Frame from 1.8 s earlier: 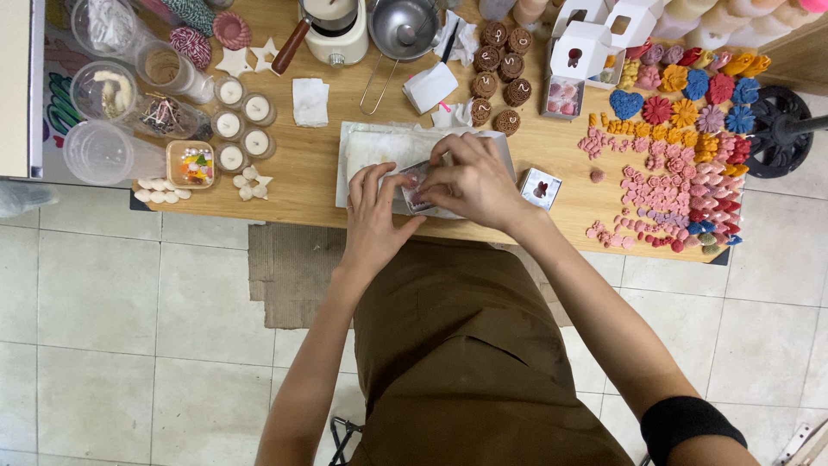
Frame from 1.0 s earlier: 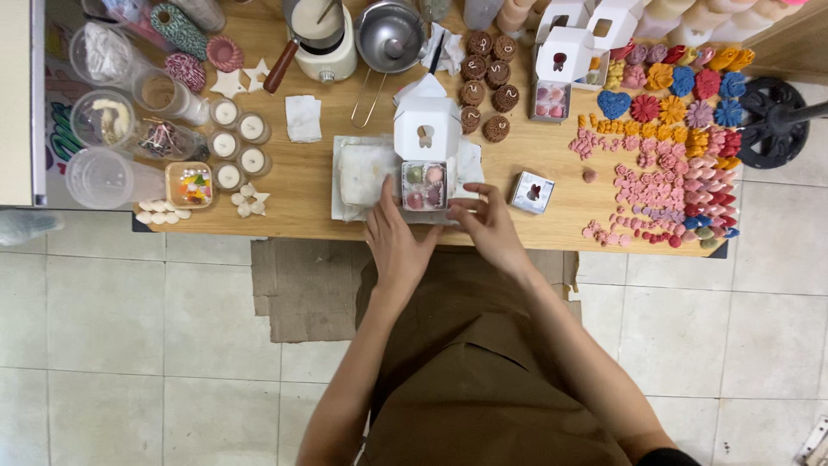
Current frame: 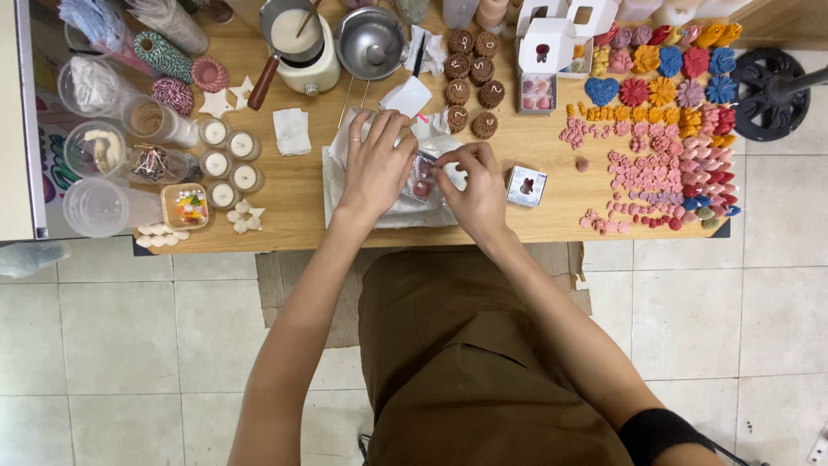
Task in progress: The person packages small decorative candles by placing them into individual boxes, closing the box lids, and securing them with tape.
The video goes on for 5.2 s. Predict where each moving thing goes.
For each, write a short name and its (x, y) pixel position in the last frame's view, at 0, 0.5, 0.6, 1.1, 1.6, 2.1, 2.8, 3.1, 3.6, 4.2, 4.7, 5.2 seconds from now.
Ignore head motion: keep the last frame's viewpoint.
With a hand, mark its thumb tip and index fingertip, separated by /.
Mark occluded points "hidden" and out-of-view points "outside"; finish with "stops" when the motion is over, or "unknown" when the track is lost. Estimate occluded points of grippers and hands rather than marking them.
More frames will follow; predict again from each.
left hand: (411, 155)/(411, 145) (403, 155)/(403, 144) (397, 156)/(400, 144) (401, 158)/(408, 143) (398, 150)/(399, 147) (385, 159)/(403, 134) (389, 153)/(399, 145) (391, 160)/(401, 142) (380, 165)/(380, 152) (397, 199)/(387, 189) stops
right hand: (435, 175)/(441, 164) (428, 180)/(431, 170) (431, 178)/(435, 169) (433, 175)/(437, 165) (439, 178)/(442, 158) (436, 176)/(440, 158) (423, 157)/(425, 149) (420, 158)/(423, 147) (438, 166)/(439, 154) (401, 181)/(401, 170) (406, 185)/(404, 178) (408, 185)/(408, 171)

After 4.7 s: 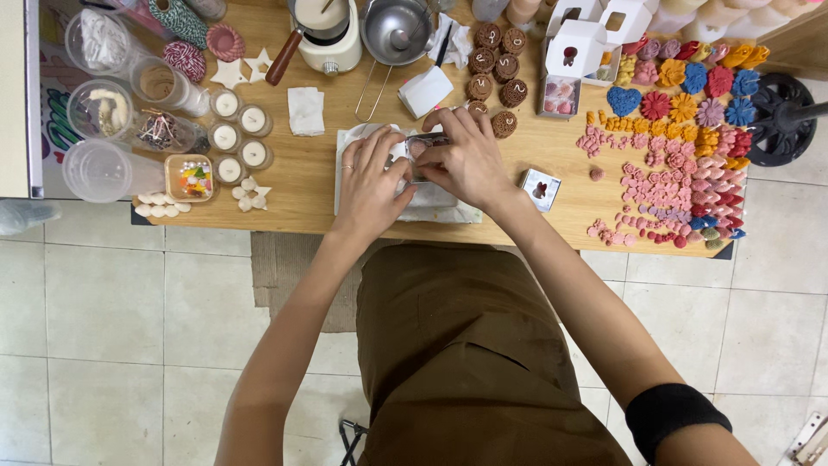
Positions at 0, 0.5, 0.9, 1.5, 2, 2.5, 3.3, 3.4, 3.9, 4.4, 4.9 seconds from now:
small green candle: hidden hidden (415, 173) (433, 152) (448, 132) (476, 157) (418, 163) (416, 164) (419, 161) (414, 167) (414, 169)
left hand: (412, 191)/(403, 181) (413, 192)/(402, 175) (412, 195)/(405, 165) (413, 194)/(402, 160) (421, 196)/(415, 170) (417, 193)/(411, 182) (414, 196)/(403, 175) (415, 193)/(404, 178) (415, 195)/(408, 188) stops
right hand: (424, 175)/(423, 168) (426, 176)/(428, 161) (427, 178)/(420, 168) (433, 179)/(421, 164) (456, 146)/(450, 127) (479, 171)/(478, 151) (430, 175)/(420, 156) (430, 178)/(417, 159) (431, 173)/(417, 154) (426, 178)/(415, 163) (428, 180)/(419, 172)

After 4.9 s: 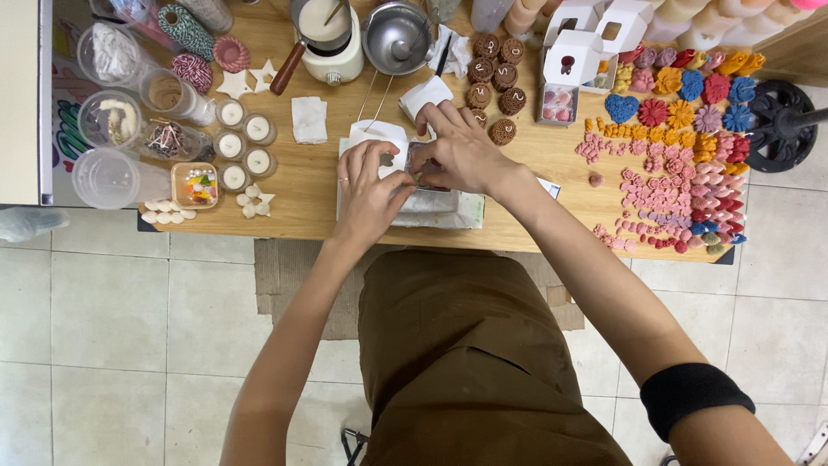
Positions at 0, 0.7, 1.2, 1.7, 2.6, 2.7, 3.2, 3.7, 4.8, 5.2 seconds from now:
small rose-pink candle: hidden (437, 178) (451, 170) (467, 161) (441, 176) (440, 174) (439, 176) (441, 181) (413, 180) (416, 179)
left hand: (413, 194)/(405, 189) (407, 185)/(405, 179) (414, 187)/(410, 177) (438, 200)/(430, 186) (440, 192)/(431, 183) (440, 192)/(433, 180) (437, 197)/(427, 188) (438, 199)/(431, 185) (418, 188)/(408, 158) (417, 192)/(406, 161)
right hand: (428, 183)/(420, 175) (445, 163)/(440, 150) (441, 182)/(441, 176) (478, 161)/(476, 148) (448, 169)/(449, 160) (445, 174)/(444, 166) (444, 175)/(443, 167) (455, 167)/(454, 153) (432, 181)/(426, 167) (431, 180)/(431, 169)

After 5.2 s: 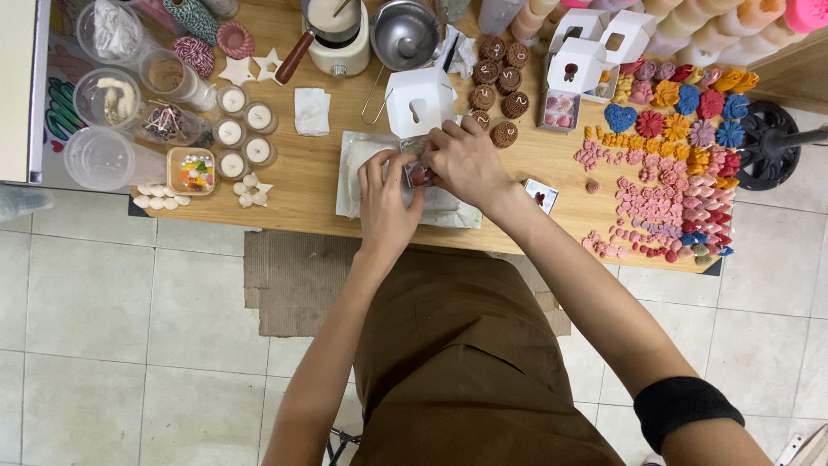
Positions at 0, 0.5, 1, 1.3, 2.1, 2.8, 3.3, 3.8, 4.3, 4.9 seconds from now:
folded white tissue: (312, 111) (312, 111) (312, 111) (312, 111) (312, 111) (312, 111) (312, 111) (312, 111) (316, 110) (417, 199)
left hand: (420, 189)/(410, 157) (419, 193)/(411, 164) (438, 184)/(427, 159) (427, 184)/(419, 173) (409, 175)/(388, 160) (341, 71)/(346, 87) (336, 62)/(342, 72) (332, 60)/(350, 66) (315, 121)/(290, 120) (414, 216)/(414, 230)
right hand: (433, 178)/(434, 167) (440, 176)/(439, 157) (453, 169)/(452, 153) (448, 171)/(445, 156) (449, 173)/(448, 161) (502, 178)/(505, 154) (501, 167)/(503, 146) (494, 176)/(494, 156) (491, 183)/(493, 166) (442, 205)/(433, 205)

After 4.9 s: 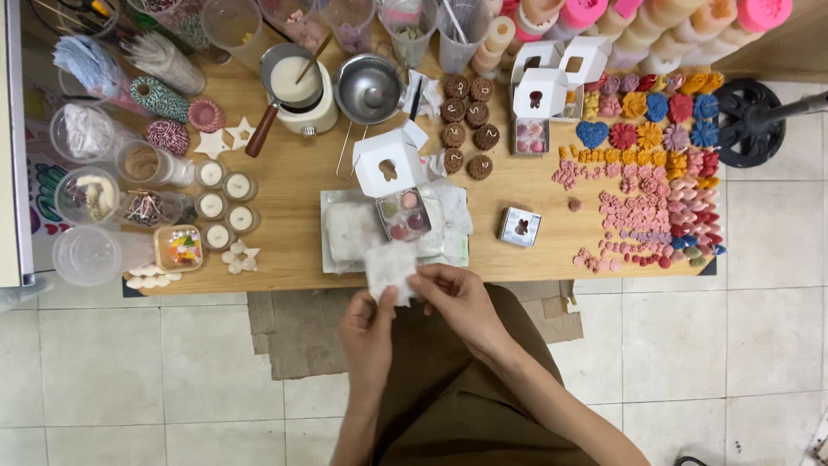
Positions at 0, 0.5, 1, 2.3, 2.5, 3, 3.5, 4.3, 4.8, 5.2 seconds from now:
white gift box with bunny cutout lid: (404, 215) (404, 215) (404, 215) (402, 222) (404, 227) (406, 231) (404, 231) (408, 229) stops
folded white tissue: (391, 272) (381, 297) (283, 235) (280, 229) stops
left hand: (390, 289)/(393, 300) (376, 315)/(380, 314) (295, 238)/(256, 231) (369, 239)/(376, 216) (373, 241)/(379, 220) (391, 245)/(385, 226) (383, 237)/(383, 221) (385, 230)/(384, 218) (388, 227)/(386, 217) (399, 236)/(394, 220)
right hand: (414, 280)/(406, 277) (426, 309)/(419, 297) (440, 200)/(438, 181) (416, 211)/(409, 205) (417, 216)/(409, 209) (422, 228)/(426, 211) (416, 217)/(422, 210) (415, 201)/(425, 194) (419, 193)/(431, 186) (423, 199)/(428, 193)

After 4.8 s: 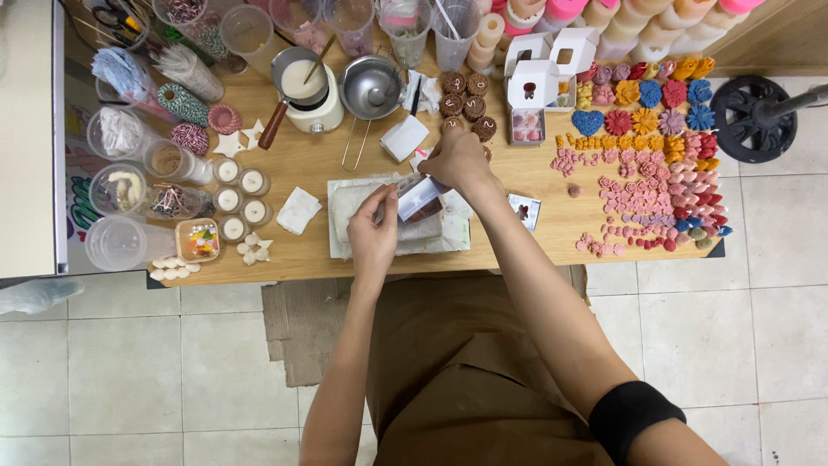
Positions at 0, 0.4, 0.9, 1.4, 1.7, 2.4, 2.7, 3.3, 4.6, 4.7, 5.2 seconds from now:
white gift box with bunny cutout lid: (418, 201) (420, 201) (418, 202) (417, 200) (417, 205) (414, 202) (412, 202) (389, 208) (392, 205) stops
small rose-pink candle: hidden hidden hidden hidden hidden (411, 215) (417, 214) hidden (387, 190) (387, 191) hidden
small mauve candle: hidden hidden hidden hidden hidden (429, 207) (428, 200) hidden (378, 204) (377, 204) hidden
left hand: (394, 194)/(393, 188) (405, 203)/(400, 189) (407, 212)/(402, 193) (408, 214)/(395, 183) (427, 257)/(403, 174) (423, 229)/(372, 167) (430, 222)/(357, 176) (398, 267)/(355, 230) (410, 254)/(397, 251) (405, 251)/(393, 247) (395, 256)/(387, 248)
right hand: (425, 167)/(436, 161) (428, 172)/(433, 166) (432, 179)/(433, 172) (433, 185)/(438, 178) (440, 214)/(443, 206) (456, 135)/(434, 135) (440, 134)/(446, 112) (489, 236)/(488, 230) (432, 225)/(436, 208) (424, 220)/(427, 202) (402, 228)/(395, 221)

